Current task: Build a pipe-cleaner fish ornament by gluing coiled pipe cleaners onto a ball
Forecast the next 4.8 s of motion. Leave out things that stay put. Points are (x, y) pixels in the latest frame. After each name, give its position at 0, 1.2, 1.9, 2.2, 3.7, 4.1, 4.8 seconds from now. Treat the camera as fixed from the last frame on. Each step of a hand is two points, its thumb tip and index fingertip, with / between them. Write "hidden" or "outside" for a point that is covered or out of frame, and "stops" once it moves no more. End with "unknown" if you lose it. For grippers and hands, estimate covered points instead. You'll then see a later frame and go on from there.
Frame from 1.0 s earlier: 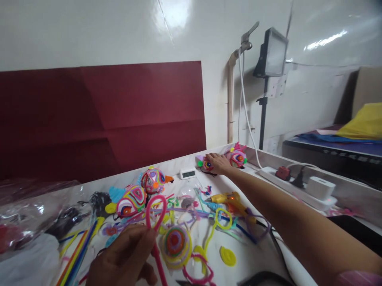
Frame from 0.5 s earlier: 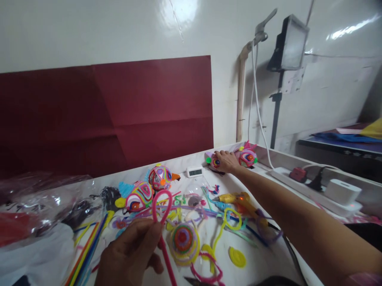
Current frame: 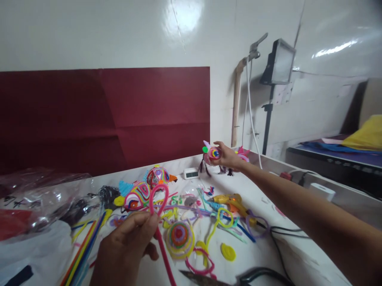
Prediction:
pink pipe-cleaner fish ornament with green mouth: hidden (135, 224) (132, 276) outside outside stops
looped hot-pink pipe cleaner: (159, 235) outside outside outside outside outside outside
left hand: (159, 211)/(158, 220) outside outside outside outside outside outside

